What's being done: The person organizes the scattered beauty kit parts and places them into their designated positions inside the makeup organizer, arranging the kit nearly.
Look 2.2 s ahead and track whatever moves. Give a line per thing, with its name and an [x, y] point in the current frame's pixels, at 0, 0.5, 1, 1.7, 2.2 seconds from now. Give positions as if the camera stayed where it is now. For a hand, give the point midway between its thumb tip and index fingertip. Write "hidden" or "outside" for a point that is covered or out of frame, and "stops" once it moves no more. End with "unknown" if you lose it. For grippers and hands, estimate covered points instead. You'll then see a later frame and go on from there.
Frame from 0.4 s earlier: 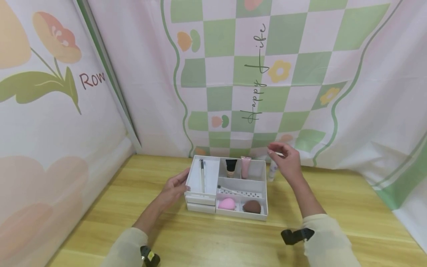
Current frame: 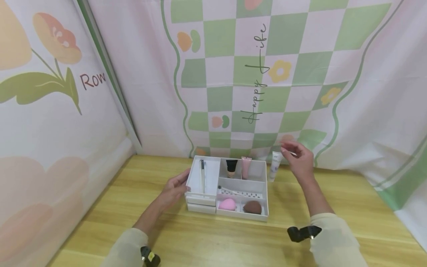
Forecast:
white cosmetic tube: [275, 166] [274, 165] [274, 165] [277, 150] [262, 163]
right hand: [291, 147] [289, 156] [288, 156] [292, 139] [276, 150]

